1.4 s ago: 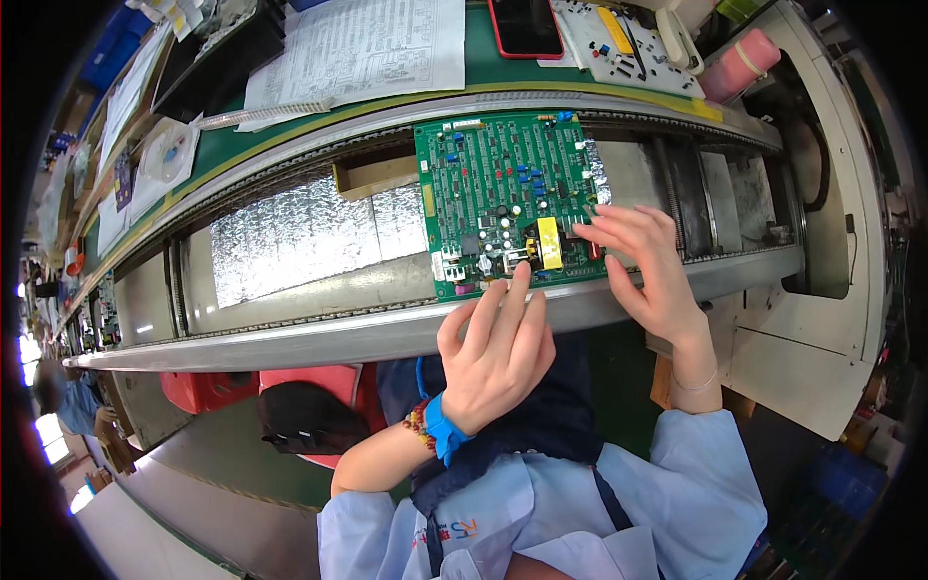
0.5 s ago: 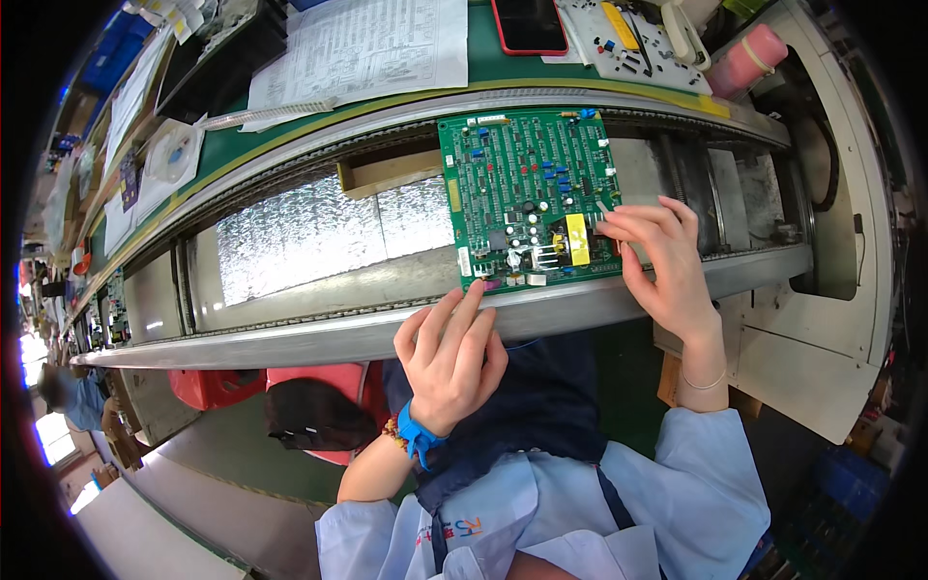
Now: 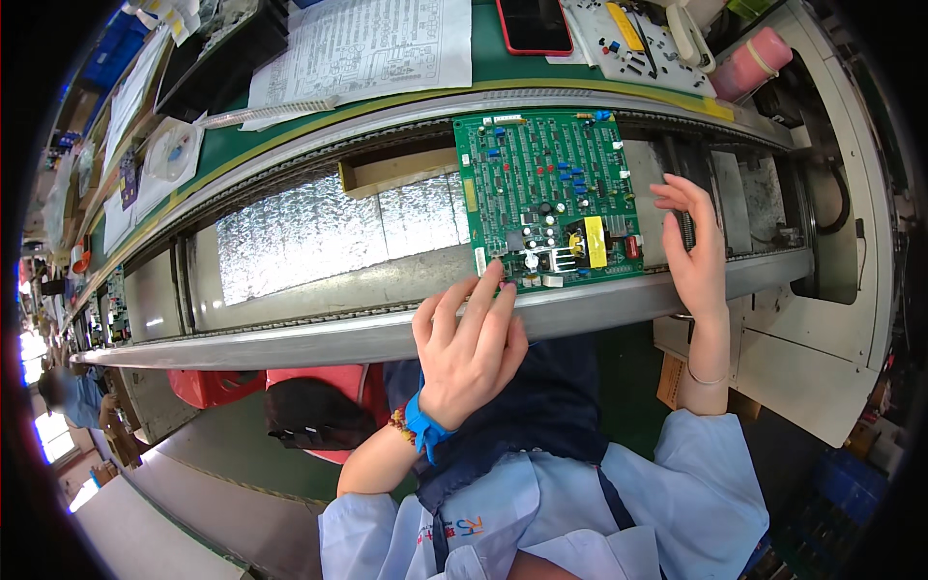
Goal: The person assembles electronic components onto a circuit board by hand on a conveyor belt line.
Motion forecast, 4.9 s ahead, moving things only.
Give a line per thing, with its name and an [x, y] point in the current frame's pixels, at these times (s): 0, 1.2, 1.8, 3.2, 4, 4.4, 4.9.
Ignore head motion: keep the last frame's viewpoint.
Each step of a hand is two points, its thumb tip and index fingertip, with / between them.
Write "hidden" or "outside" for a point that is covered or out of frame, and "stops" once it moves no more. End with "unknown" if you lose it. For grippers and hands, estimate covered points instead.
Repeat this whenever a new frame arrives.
left hand: [503, 320]/[506, 287] [487, 279]/[502, 236] [525, 270]/[544, 215] [329, 175]/[350, 147] [319, 170]/[339, 149] [316, 167]/[339, 149] [308, 166]/[330, 150]
right hand: [666, 221]/[664, 180] [637, 220]/[638, 172] [633, 242]/[629, 180] [638, 179]/[627, 136] [623, 152]/[612, 108] [608, 172]/[589, 122] [598, 165]/[578, 119]

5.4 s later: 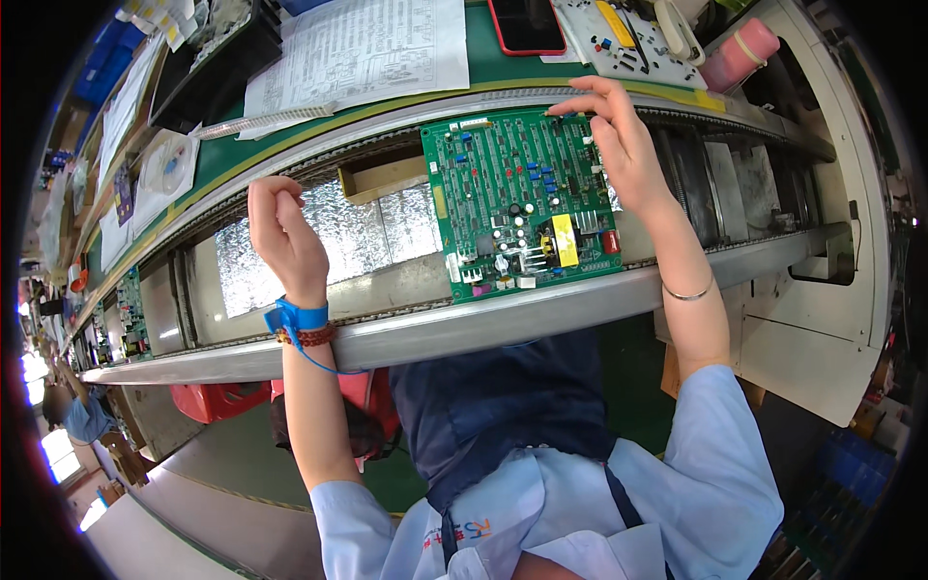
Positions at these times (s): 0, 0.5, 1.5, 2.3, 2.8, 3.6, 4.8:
green circuit board with yellow transformer: [522, 202] [521, 199] [548, 209] [565, 208] [580, 207] [582, 195] [649, 177]
left hand: [281, 188]/[299, 181] [476, 469]/[509, 527] [395, 297]/[384, 291] [356, 162]/[341, 150] [344, 163]/[341, 152] [368, 169]/[368, 159] [380, 175]/[383, 167]
right hand: [598, 117]/[581, 86] [589, 103]/[585, 67] [568, 129]/[552, 112] [568, 126]/[552, 114] [570, 122]/[555, 110] [578, 138]/[571, 96] [548, 233]/[548, 196]

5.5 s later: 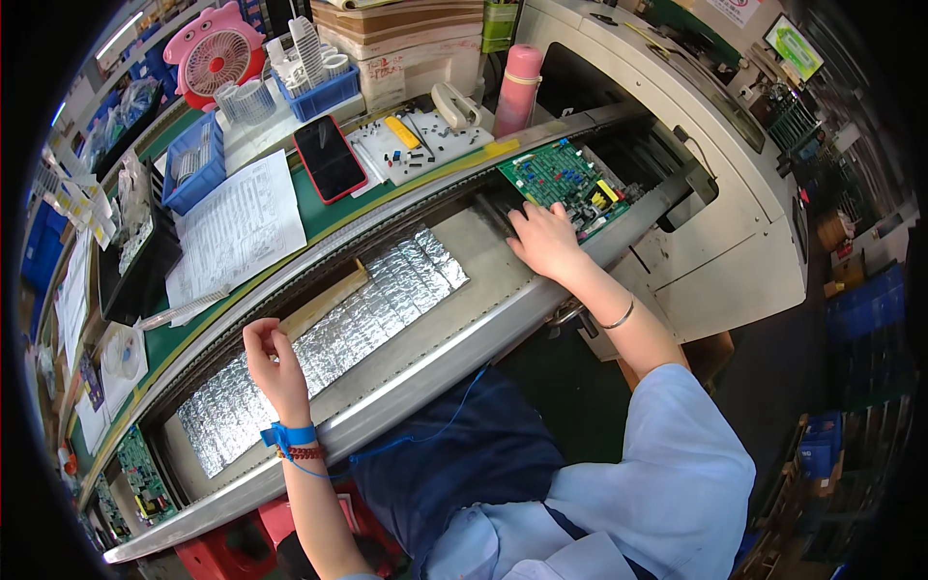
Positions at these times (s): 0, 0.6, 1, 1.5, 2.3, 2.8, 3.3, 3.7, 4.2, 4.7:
green circuit board with yellow transformer: [564, 188] [583, 177] [586, 177] [593, 172] [632, 154] [635, 148] hidden hidden hidden hidden
green circuit board with yellow transformer: [144, 474] [144, 474] [144, 474] [144, 474] [144, 474] [144, 474] [144, 474] [144, 474] [160, 472] [200, 448]
right hand: [513, 244]/[516, 218] [534, 231]/[543, 211] [541, 233]/[546, 209] [551, 221]/[561, 208] [596, 186]/[607, 171] [577, 163]/[582, 144] [464, 206]/[447, 192] [434, 242]/[413, 231] [420, 264]/[397, 253] [409, 289]/[385, 279]

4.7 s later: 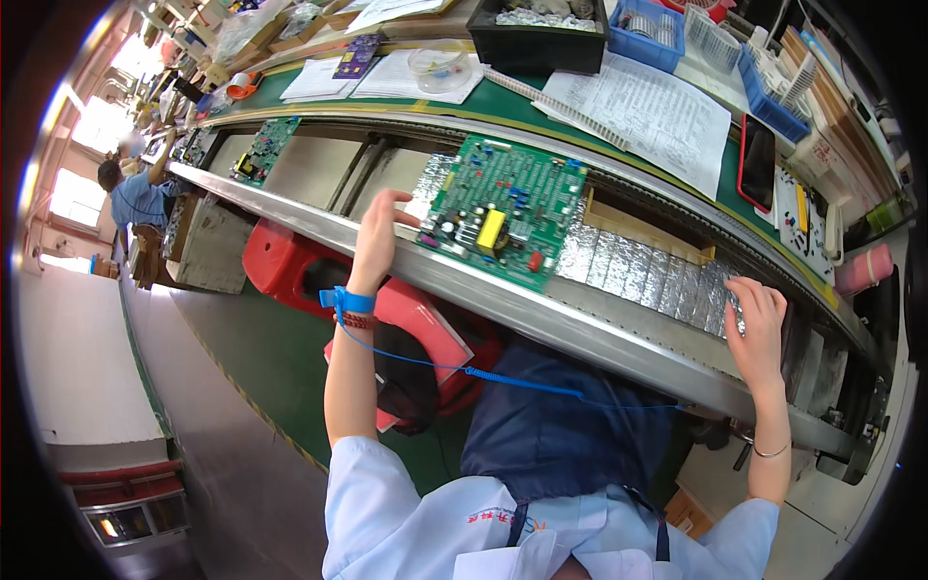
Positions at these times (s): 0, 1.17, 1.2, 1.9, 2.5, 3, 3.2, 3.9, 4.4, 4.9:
green circuit board with yellow transformer: [503, 210] [636, 256] [636, 257] [644, 261] [651, 267] [659, 271] [662, 272] [666, 272] [648, 276] [645, 271]
left hand: [389, 192]/[407, 195] [572, 264]/[551, 246] [572, 264]/[550, 246] [559, 340]/[572, 329] [591, 353]/[609, 338] [595, 362]/[615, 346] [609, 369]/[626, 354] [625, 359]/[647, 337] [641, 382]/[656, 364] [656, 389]/[675, 367]
right hand: [733, 309]/[733, 285] [619, 287]/[622, 281] [616, 288]/[620, 282] [641, 287]/[643, 272] [750, 264]/[751, 255] [750, 269]/[750, 260] [748, 270]/[748, 260] [737, 283]/[732, 280] [728, 283]/[722, 288] [720, 287]/[713, 286]

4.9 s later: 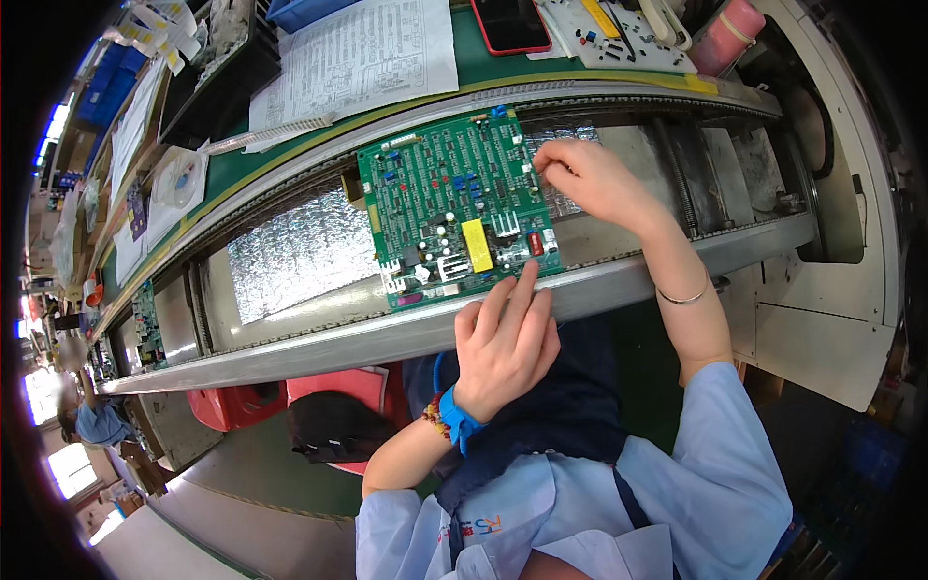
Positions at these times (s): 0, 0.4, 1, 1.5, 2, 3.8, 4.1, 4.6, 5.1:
green circuit board with yellow transformer: [458, 206] [446, 209] [449, 205] [452, 206] [460, 203] [482, 197] [484, 195] [492, 193] [493, 193]
left hand: [537, 320]/[539, 290] [548, 310]/[546, 280] [565, 301]/[560, 273] [520, 320]/[526, 290] [492, 288]/[490, 266] unknown
right hand: [548, 166]/[543, 167] [540, 192]/[529, 177] [526, 226]/[529, 174] [529, 214]/[540, 171] [508, 221]/[496, 129] [501, 178]/[473, 150] [501, 170]/[473, 143] [501, 160]/[475, 147] [515, 164]/[489, 153]

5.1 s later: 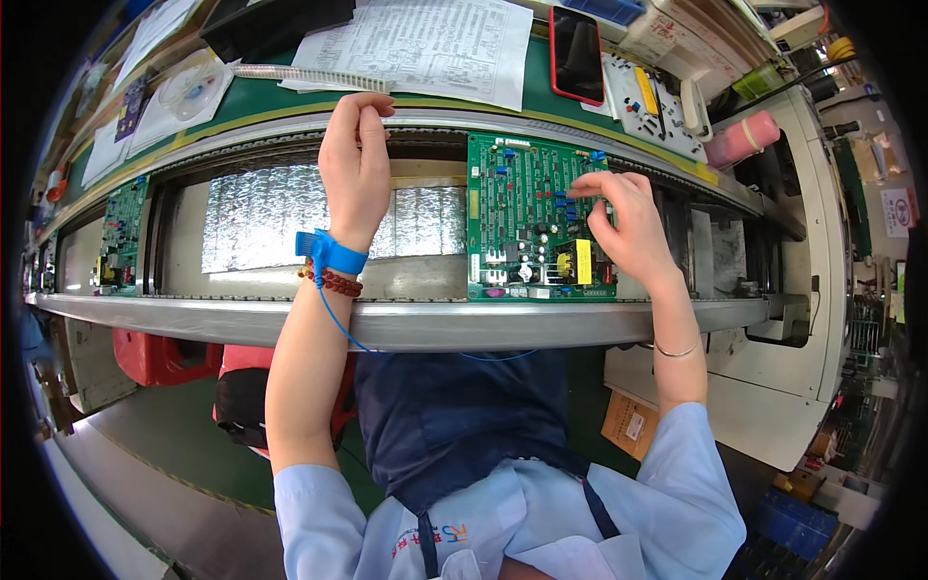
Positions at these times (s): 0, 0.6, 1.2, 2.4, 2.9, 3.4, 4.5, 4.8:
green circuit board with yellow transformer: [544, 217] [542, 220] [533, 226] stops
left hand: [371, 109]/[389, 104] [352, 115]/[372, 109] [356, 122]/[379, 118] [453, 148]/[466, 151] [454, 150]/[466, 152] [451, 151]/[463, 152] [510, 181]/[535, 151] [516, 183]/[531, 157]
right hand: [597, 204]/[583, 187] [647, 196]/[639, 196] [630, 211]/[621, 216] [634, 236]/[618, 221] stops

